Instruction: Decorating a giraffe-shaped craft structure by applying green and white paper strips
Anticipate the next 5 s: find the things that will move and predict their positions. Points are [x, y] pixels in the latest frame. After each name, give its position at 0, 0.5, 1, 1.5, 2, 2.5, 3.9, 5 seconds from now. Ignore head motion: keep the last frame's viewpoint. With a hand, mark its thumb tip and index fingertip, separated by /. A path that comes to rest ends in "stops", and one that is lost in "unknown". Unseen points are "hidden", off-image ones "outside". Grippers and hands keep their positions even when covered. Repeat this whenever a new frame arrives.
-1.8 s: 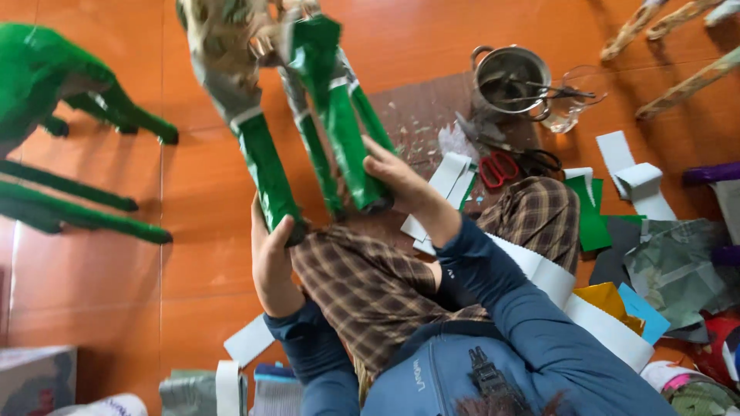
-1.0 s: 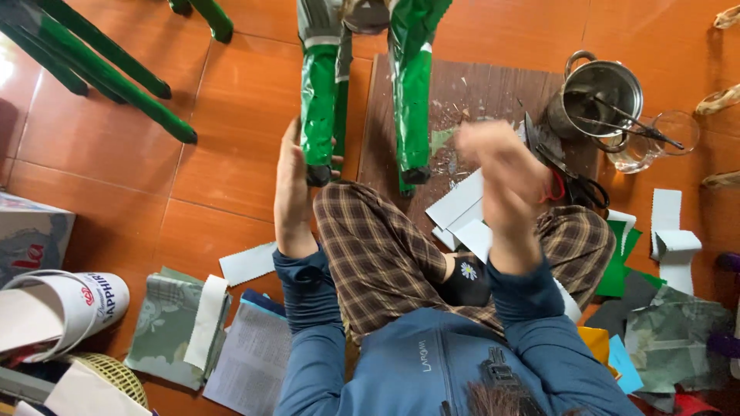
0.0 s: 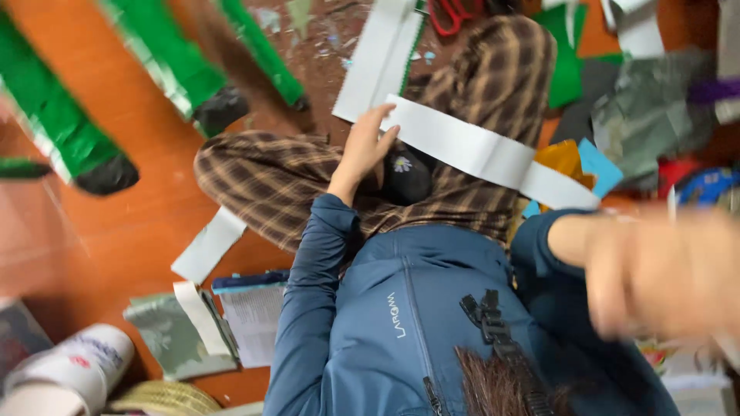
green and white paper strip: [480, 150] [482, 143] [467, 135] [498, 212] [486, 208] [571, 205] [310, 7] outside
left hand: [399, 130]/[397, 104] [355, 121]/[351, 115] [386, 104]/[387, 81] [422, 152]/[422, 144] [414, 150]/[410, 139] [390, 99]/[399, 106] [352, 96]/[332, 84] [346, 99]/[332, 85]
right hand: [694, 294]/[716, 302] [493, 133]/[489, 111] [469, 132]/[471, 132] [424, 146]/[433, 148] [425, 112]/[443, 136] [366, 183]/[380, 174] outside outside

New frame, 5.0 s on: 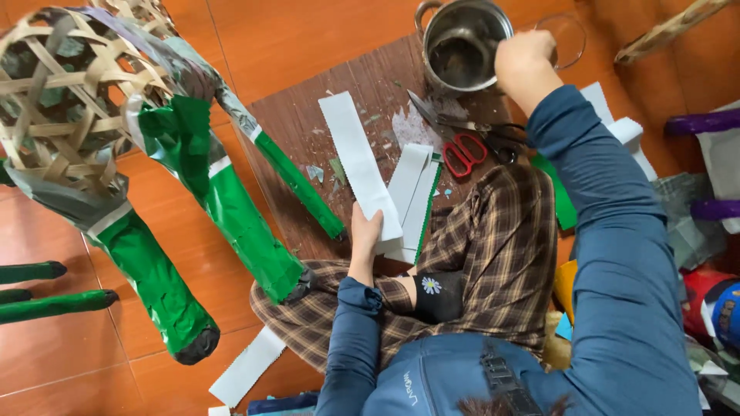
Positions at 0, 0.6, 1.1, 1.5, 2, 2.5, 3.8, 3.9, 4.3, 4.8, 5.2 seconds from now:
green and white paper strip: [360, 165] [365, 162] [367, 156] [369, 159] [363, 162] [361, 162] [360, 165] [363, 171] [359, 178] [354, 181] [335, 192]
stick glue brush: [491, 49] [498, 50] [497, 54] [486, 72] [475, 92] [369, 162] [380, 219] [384, 227] [394, 241] [413, 246] [430, 192]
left hand: [379, 212]/[368, 199] [377, 213]/[360, 195] [371, 209]/[360, 196] [370, 207]/[366, 202] [376, 204]/[367, 199] [380, 212]/[373, 205] [374, 216]/[371, 214] [367, 208]/[368, 208] [362, 198]/[362, 192] [354, 199]/[354, 191] [336, 205]/[339, 192]
right hand: [512, 70]/[519, 63] [519, 69]/[528, 61] [520, 73]/[526, 73] [508, 81]/[514, 80] [500, 115]/[502, 114] [398, 179]/[390, 164] [414, 248]/[403, 225] [424, 261]/[411, 240] [441, 274]/[424, 253] [449, 273]/[449, 265] [449, 237]/[446, 230]

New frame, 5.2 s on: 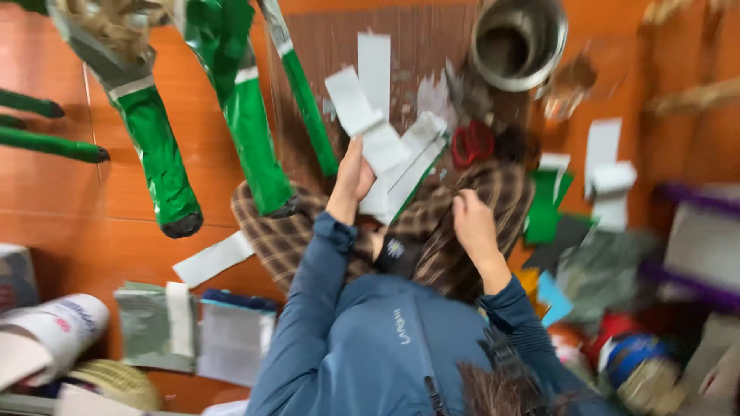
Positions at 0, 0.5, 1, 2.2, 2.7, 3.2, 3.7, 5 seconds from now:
woven bamboo giraffe frame with green legs: [168, 40] [168, 40] [168, 40] [168, 40] outside outside outside outside
green and white paper strip: [365, 119] [377, 150] [279, 216] [192, 40] [210, 25] [176, 19] [127, 46] [153, 60]
stick glue brush: [463, 147] [516, 79] stops
left hand: [363, 132]/[369, 122] [370, 158]/[362, 130] [265, 181]/[286, 172] [161, 48]/[160, 45] [193, 31]/[188, 2] [187, 30]/[184, 6] [130, 36]/[130, 28] outside/[146, 7]
right hand: [461, 198]/[460, 193] [445, 156]/[444, 140] [289, 262]/[298, 260] [229, 20]/[246, 25] [233, 19]/[251, 31] [176, 17]/[202, 30] outside [172, 18]/[173, 20]

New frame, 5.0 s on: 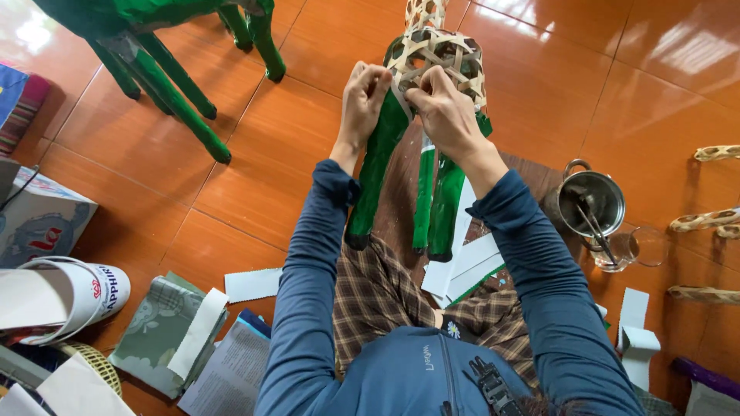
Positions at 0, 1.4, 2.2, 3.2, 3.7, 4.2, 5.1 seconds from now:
woven bamboo giraffe frame with green legs: [430, 81] [432, 91] [423, 98] [393, 113] stops
green and white paper strip: [458, 231] [458, 231] [458, 231] [478, 221] [469, 231] [467, 235] [460, 240]
stick glue brush: [595, 229] [595, 229] hidden [617, 231] [596, 237] [495, 206] [470, 308]
left hand: [392, 75]/[393, 85] [396, 146]/[357, 103] [371, 207]/[344, 178] [454, 286]/[435, 268] [446, 277]/[439, 273] [443, 285]/[438, 278] [440, 265]/[441, 268]
right hand: [415, 97]/[412, 98] [391, 103]/[369, 93] [426, 120]/[375, 98] [621, 253]/[627, 234] [597, 272]/[593, 269] [497, 237]/[499, 217] [477, 353]/[475, 344]

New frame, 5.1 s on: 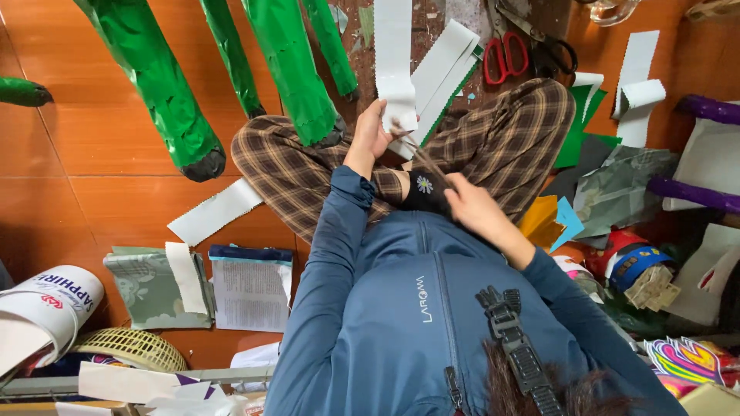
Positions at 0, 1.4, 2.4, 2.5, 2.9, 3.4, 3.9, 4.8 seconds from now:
woven bamboo giraffe frame with green legs: [208, 40] [208, 40] outside outside outside outside outside outside
green and white paper strip: [393, 58] [398, 33] [439, 49] [431, 48] [369, 27] [374, 33] [235, 8] [213, 26]
stick glue brush: [422, 156] outside outside stops
left hand: [383, 98]/[387, 99] [400, 92]/[399, 89] [238, 72]/[282, 42] [271, 95]/[283, 61] [279, 125]/[333, 111] [241, 20]/[260, 7] [245, 10]/[286, 34] [183, 38]/[211, 12]
right hand: [445, 192]/[442, 180] [500, 16]/outside [470, 74]/[470, 60] [456, 73]/[454, 51] [386, 60]/[378, 36] [418, 75]/[403, 42] [239, 46]/[249, 42] [266, 95]/[257, 46]

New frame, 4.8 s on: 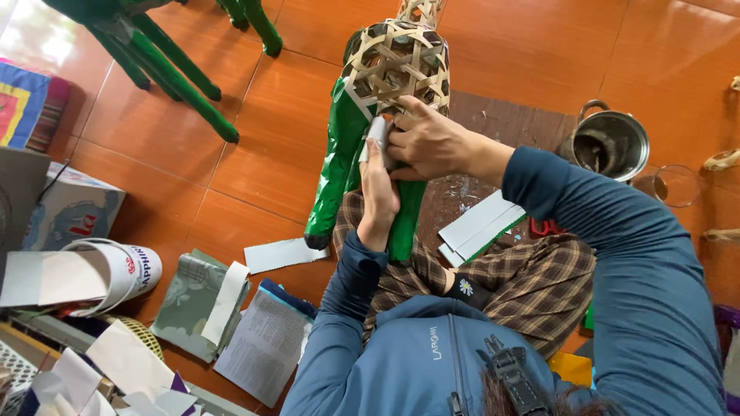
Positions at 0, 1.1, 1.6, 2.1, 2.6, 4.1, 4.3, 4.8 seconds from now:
green and white paper strip: [379, 136] [442, 106] [435, 114] [433, 124] [416, 135] [415, 122] [417, 111] [426, 110]
left hand: [367, 133]/[381, 131] [429, 147]/[440, 124] [439, 154]/[438, 106] [447, 158]/[393, 97] [451, 160]/[397, 100] [432, 159]/[387, 101] [438, 153]/[390, 97] [434, 203]/[393, 155]
right hand: [391, 174]/[400, 150] [444, 133]/[441, 131] [444, 118]/[441, 115] [453, 125]/[451, 119] [429, 112]/[434, 112] [450, 87]/[438, 76] [401, 112]/[449, 58] [420, 95]/[471, 60]

